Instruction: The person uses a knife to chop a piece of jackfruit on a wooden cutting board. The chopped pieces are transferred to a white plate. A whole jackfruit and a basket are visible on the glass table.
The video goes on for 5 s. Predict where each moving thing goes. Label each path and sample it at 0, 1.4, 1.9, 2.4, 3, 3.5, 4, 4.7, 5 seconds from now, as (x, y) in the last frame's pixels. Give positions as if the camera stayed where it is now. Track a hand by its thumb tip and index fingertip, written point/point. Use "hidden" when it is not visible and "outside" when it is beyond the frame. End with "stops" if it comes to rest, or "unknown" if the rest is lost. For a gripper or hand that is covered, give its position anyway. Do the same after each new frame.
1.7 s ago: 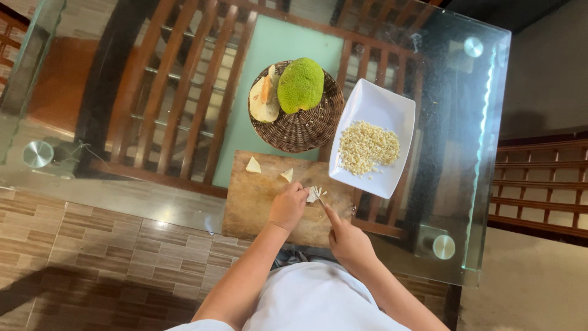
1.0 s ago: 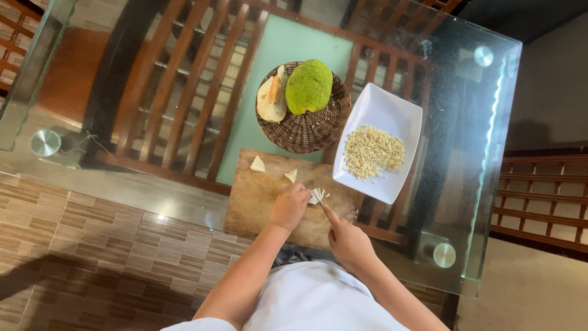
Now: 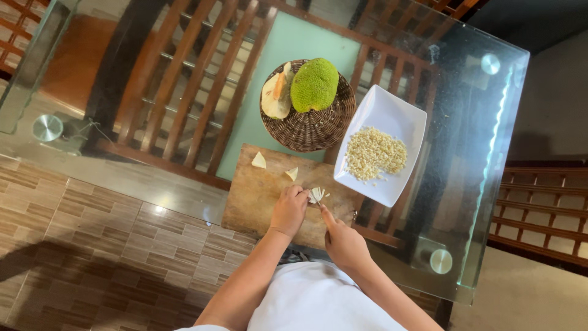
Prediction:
right hand: (329, 232)/(323, 205) (326, 230)/(321, 202) (331, 237)/(326, 209) (334, 247)/(328, 219) (325, 229)/(319, 202) (327, 232)/(320, 205) (332, 243)/(324, 214) (329, 237)/(320, 208) (327, 232)/(318, 206)

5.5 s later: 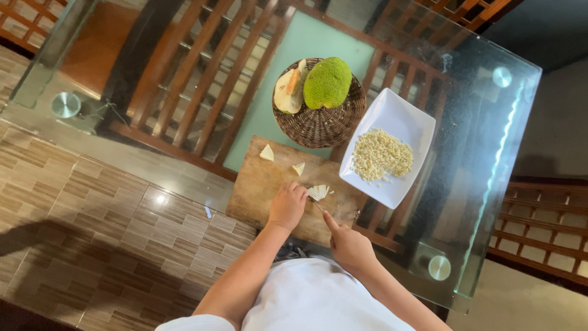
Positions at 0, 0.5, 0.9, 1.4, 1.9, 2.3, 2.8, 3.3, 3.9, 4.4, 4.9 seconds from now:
left hand: (306, 194)/(305, 194) (308, 197)/(310, 190) (310, 201)/(307, 194) (308, 200)/(304, 198) (308, 204)/(308, 198) (306, 207)/(309, 202) (306, 205)/(306, 202) (305, 204)/(305, 200) (304, 203)/(304, 203) stops
right hand: (335, 240)/(326, 211) (332, 236)/(327, 207) (334, 237)/(328, 208) (333, 234)/(329, 206) (322, 236)/(322, 208) (316, 239)/(320, 212) (316, 238)/(319, 213) (313, 239)/(317, 214) (316, 245)/(319, 219) (314, 238)/(318, 210) (320, 238)/(322, 213)

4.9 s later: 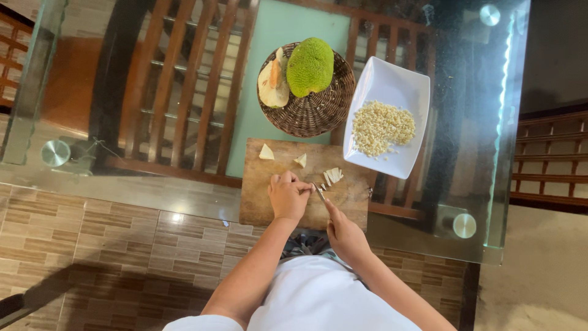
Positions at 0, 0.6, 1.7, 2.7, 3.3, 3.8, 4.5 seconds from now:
small kitchen knife: (322, 198) (318, 197) (331, 193) (338, 189) (341, 200) (341, 203) (338, 181)
left hand: (312, 189)/(310, 188) (309, 191)/(307, 191) (314, 189)/(313, 188) (325, 180)/(327, 171) (324, 181)/(327, 177) (326, 182)/(326, 181) (322, 178)/(320, 179)
right hand: (330, 224)/(328, 199) (326, 226)/(324, 200) (339, 221)/(337, 198) (348, 219)/(345, 195) (347, 225)/(344, 201) (348, 230)/(343, 206) (344, 209)/(342, 186)

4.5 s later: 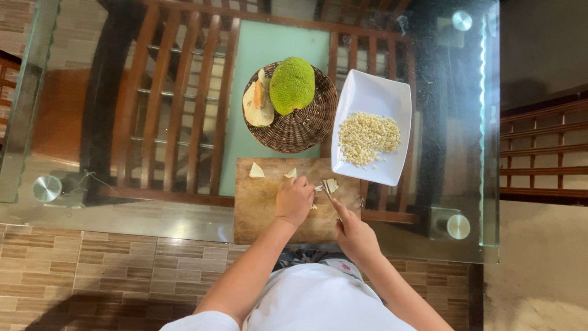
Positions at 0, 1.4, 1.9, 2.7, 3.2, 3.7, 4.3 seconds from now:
right hand: (338, 223)/(334, 200) (327, 223)/(327, 199) (329, 221)/(330, 197) (326, 223)/(324, 196) (324, 219)/(325, 196) (328, 221)/(329, 199) (327, 225)/(328, 200)

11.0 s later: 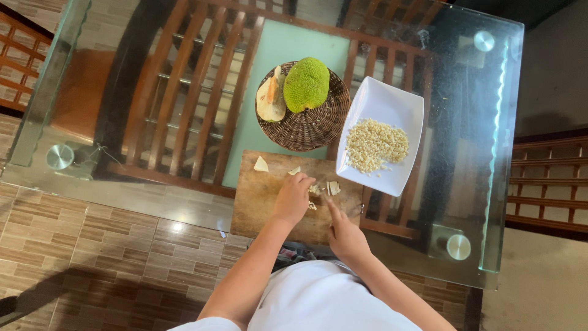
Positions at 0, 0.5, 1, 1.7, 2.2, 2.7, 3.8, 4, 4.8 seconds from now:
small kitchen knife: (326, 197) (324, 197) (325, 206) (343, 205) (341, 206) (320, 203) (322, 207) (328, 207) (327, 205)
small pale jackfruit bits: (312, 205) (312, 199) (308, 197) hidden hidden (304, 191) (296, 190) stops
left hand: (306, 189)/(314, 181) (305, 195)/(313, 187) (284, 148)/(266, 122) (326, 191)/(329, 181) (325, 190)/(322, 171) (309, 195)/(302, 171) (250, 159)/(222, 152) (298, 170)/(299, 167) (305, 195)/(290, 168)
right hand: (332, 229)/(331, 200) (333, 230)/(332, 201) (329, 224)/(327, 202) (348, 226)/(348, 205) (345, 227)/(346, 206) (328, 225)/(325, 202) (325, 224)/(327, 203) (333, 225)/(332, 205) (332, 226)/(331, 205)

